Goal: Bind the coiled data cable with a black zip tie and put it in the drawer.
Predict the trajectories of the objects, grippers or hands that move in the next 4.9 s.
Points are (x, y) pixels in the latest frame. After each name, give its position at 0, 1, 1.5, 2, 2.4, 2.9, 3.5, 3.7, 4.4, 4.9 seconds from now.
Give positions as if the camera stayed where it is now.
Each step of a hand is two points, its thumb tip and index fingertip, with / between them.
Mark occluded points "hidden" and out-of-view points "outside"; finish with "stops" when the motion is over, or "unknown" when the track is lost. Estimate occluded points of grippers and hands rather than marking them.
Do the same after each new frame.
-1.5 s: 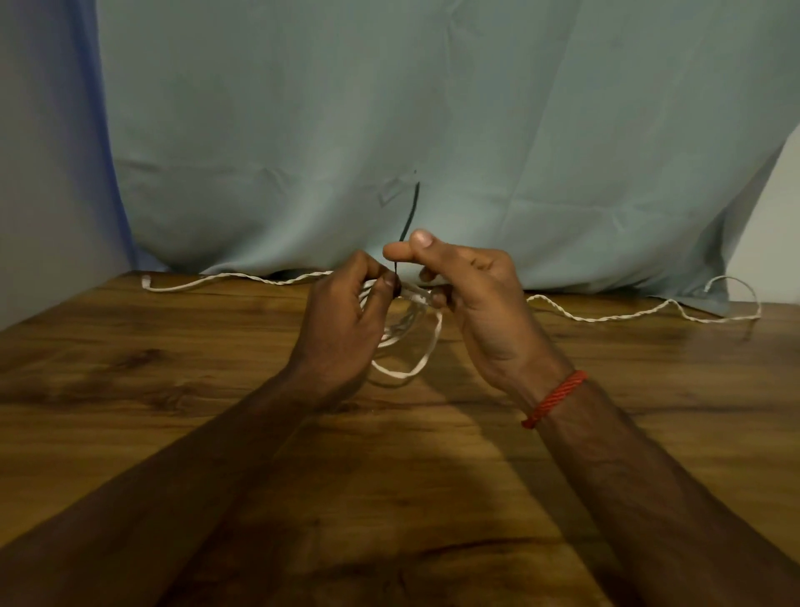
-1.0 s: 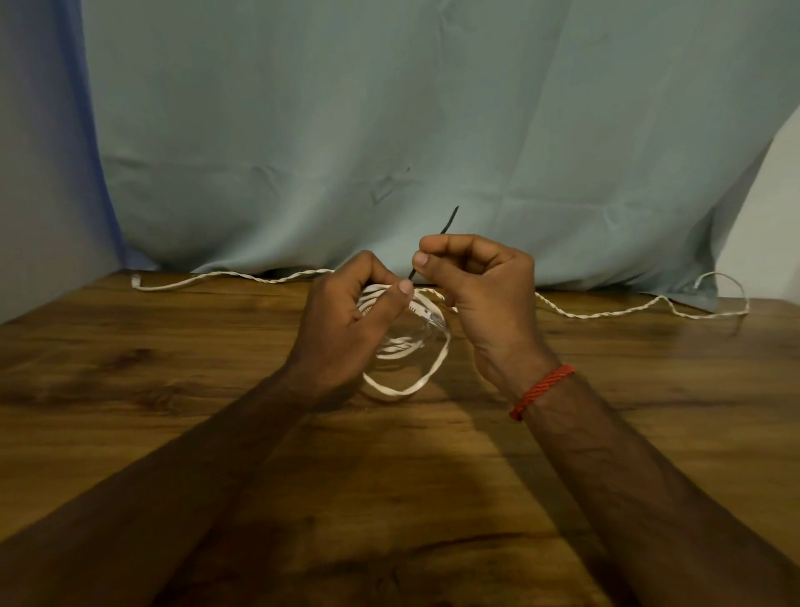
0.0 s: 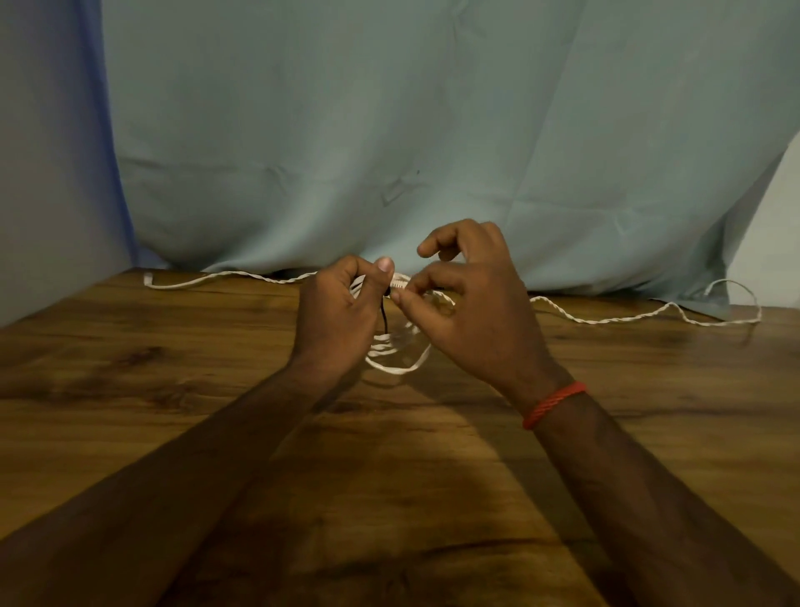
coiled white data cable: (395, 325) (394, 326) (396, 336) (412, 343) (405, 345) (401, 337) (392, 326) (394, 320) stops
black zip tie: (384, 307) (391, 308) (388, 309) (409, 303) (402, 301) (394, 298) (383, 294) (385, 285) (387, 282) (390, 279)
left hand: (385, 255)/(389, 288) (388, 255)/(393, 298) (397, 262)/(393, 299) (404, 275)/(411, 308) (392, 302)/(407, 307) (386, 288)/(399, 300) (368, 265)/(389, 289) (362, 267)/(380, 283) (365, 256)/(379, 267) (373, 255)/(385, 262)
right hand: (399, 289)/(412, 294) (387, 328)/(391, 333) (394, 287)/(400, 314) (413, 257)/(425, 284) (377, 284)/(394, 280) (379, 293)/(374, 285) (392, 296)/(381, 282) (403, 293)/(398, 278) (400, 281)/(391, 268) (401, 279)/(392, 265)

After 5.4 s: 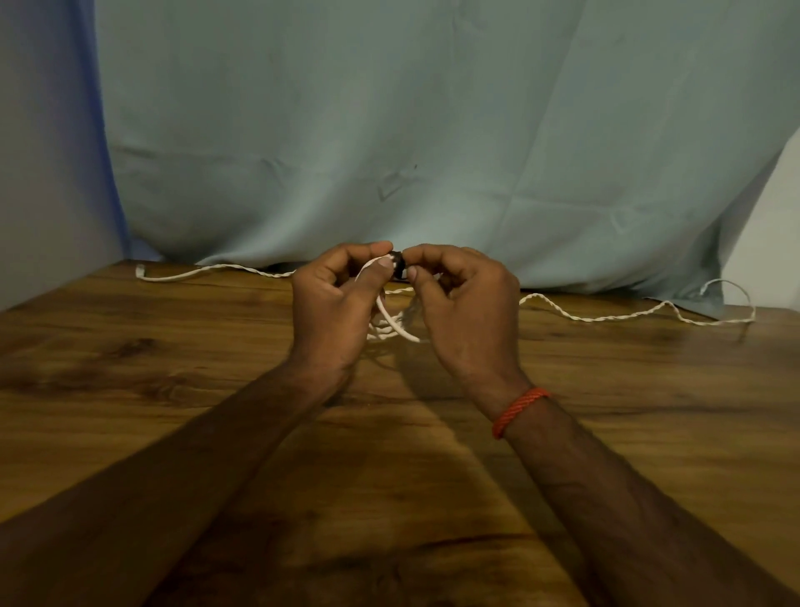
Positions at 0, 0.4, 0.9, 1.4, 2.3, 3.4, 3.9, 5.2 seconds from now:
coiled white data cable: (394, 300) (394, 301) (395, 299) (397, 298) (400, 309) (412, 333) (421, 341) (416, 339)
black zip tie: (398, 265) (401, 261) (402, 253) (407, 255) (406, 269) (415, 285) (433, 291) (425, 278)
left hand: (384, 261)/(387, 250) (396, 271)/(391, 247) (399, 263)/(400, 243) (400, 258)/(406, 242) (396, 256)/(402, 258) (405, 271)/(409, 253) (438, 321)/(435, 301) (426, 291)/(429, 295)
right hand: (415, 264)/(409, 247) (413, 265)/(409, 254) (416, 270)/(406, 261) (417, 257)/(431, 247) (406, 272)/(410, 263) (419, 265)/(420, 276) (444, 256)/(435, 269) (429, 258)/(428, 259)

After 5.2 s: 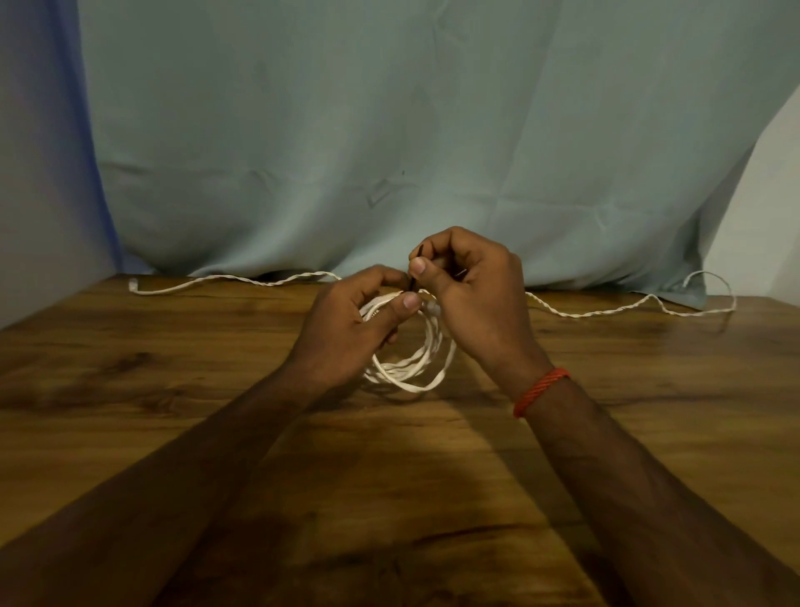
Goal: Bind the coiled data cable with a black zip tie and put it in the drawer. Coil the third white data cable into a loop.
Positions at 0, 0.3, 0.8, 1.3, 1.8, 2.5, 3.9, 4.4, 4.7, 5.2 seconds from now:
coiled white data cable: (408, 342) (404, 346) (398, 331) (412, 303) (463, 311) outside outside outside outside outside
black zip tie: (414, 283) (414, 286) (395, 267) (415, 256) (510, 263) hidden hidden hidden hidden hidden
left hand: (415, 295)/(418, 299) (421, 292)/(404, 316) (397, 276)/(394, 298) (398, 264)/(408, 271) (459, 270)/(475, 266) outside unknown
right hand: (417, 263)/(416, 264) (418, 270)/(413, 270) (401, 263)/(401, 267) (426, 270)/(420, 254) (495, 281)/(506, 262) outside unknown

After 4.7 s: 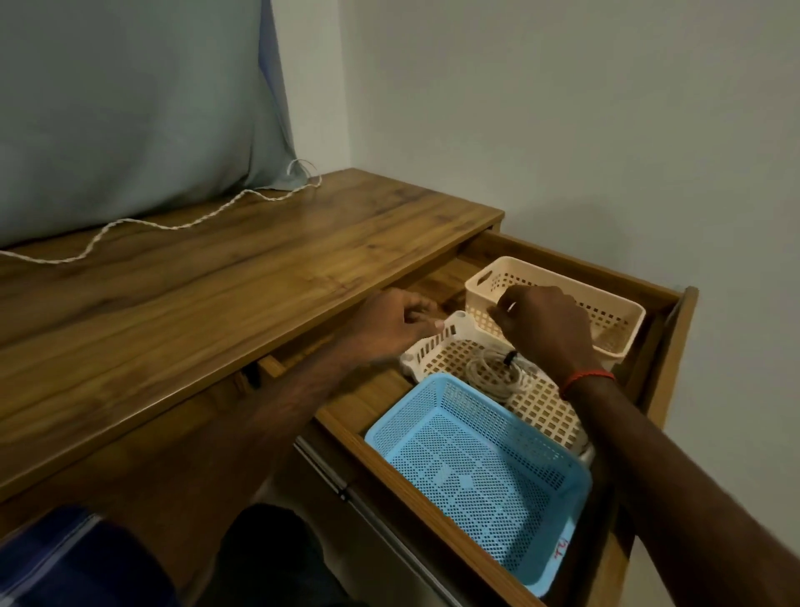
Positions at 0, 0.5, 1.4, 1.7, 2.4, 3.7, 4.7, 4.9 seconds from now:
long twisted white data cable: (150, 224) (150, 224) (150, 224) (150, 224) (150, 224) outside outside outside
left hand: (441, 325)/(436, 307) (282, 236)/(275, 204) outside outside outside outside outside outside
right hand: (490, 306)/(503, 305) (311, 239)/(314, 203) outside outside outside outside outside outside

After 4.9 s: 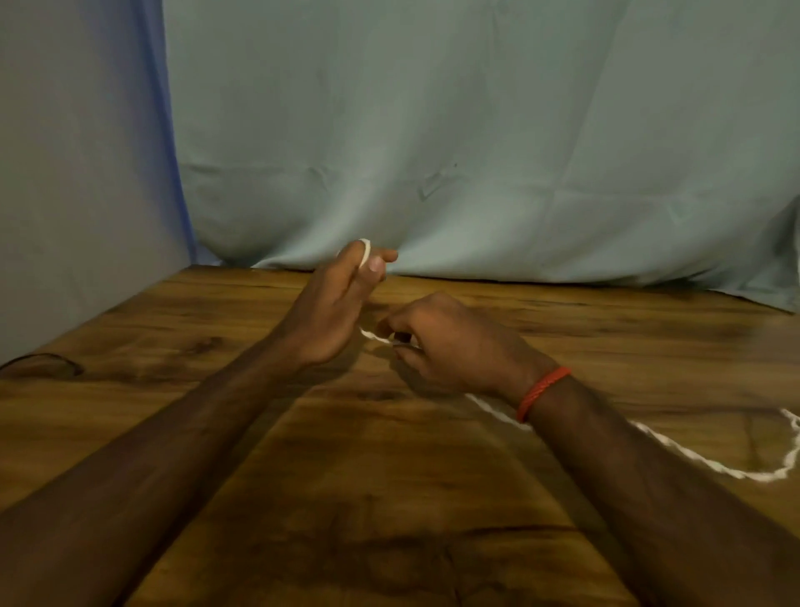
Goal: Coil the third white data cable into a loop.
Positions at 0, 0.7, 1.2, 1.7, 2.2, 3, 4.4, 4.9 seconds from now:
long twisted white data cable: (475, 399) (527, 389) (403, 306) (470, 233) (431, 287) (390, 301) (376, 307) (402, 284)
left hand: (378, 257)/(392, 270) (365, 264)/(354, 278) (377, 284)/(360, 311) (417, 289)/(404, 339) (366, 229)/(398, 257) (392, 271)/(418, 275) (334, 225)/(346, 234) (401, 251)/(403, 277)
right hand: (390, 345)/(385, 342) (381, 375)/(375, 371) (413, 301)/(408, 309) (494, 215)/(487, 233) (438, 309)/(446, 319) (387, 333)/(383, 334) (398, 352)/(391, 347) (383, 319)/(392, 336)

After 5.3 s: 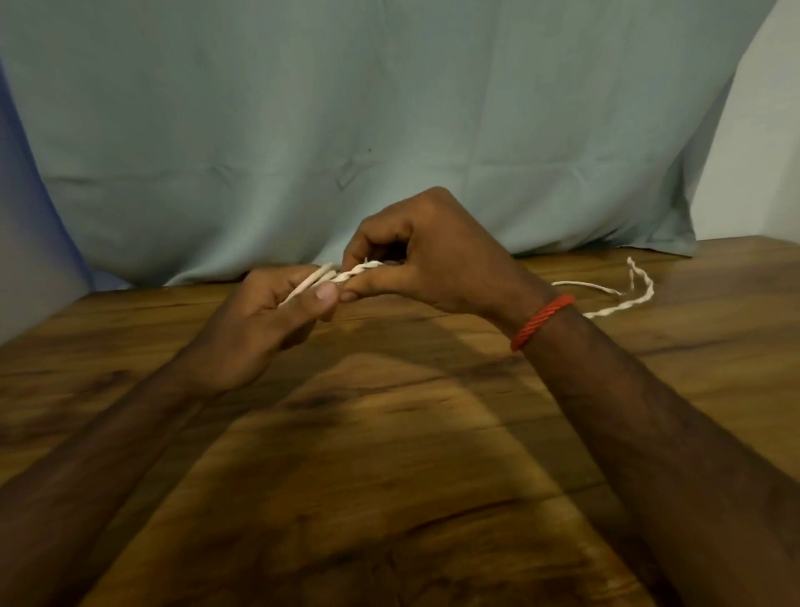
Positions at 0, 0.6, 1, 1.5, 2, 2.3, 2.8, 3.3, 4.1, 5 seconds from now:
long twisted white data cable: (335, 275) (259, 245) (239, 245) (217, 225) (253, 235) (279, 252) (292, 256) (281, 242) (305, 281) (259, 222)
left hand: (338, 276)/(330, 316) (178, 191)/(218, 226) (174, 200)/(213, 220) (177, 197)/(193, 231) (215, 195)/(216, 235) (241, 204)/(248, 235) (327, 255)/(331, 283) (317, 261)/(299, 281) (286, 234)/(286, 268) (293, 219)/(304, 233)
right hand: (341, 291)/(346, 270) (371, 320)/(375, 307) (305, 380)/(313, 365) (354, 240)/(351, 208) (423, 210)/(436, 232) (376, 287)/(398, 295) (306, 350)/(310, 355) (335, 308)/(335, 305) (366, 259)/(374, 283) (301, 336)/(307, 327)

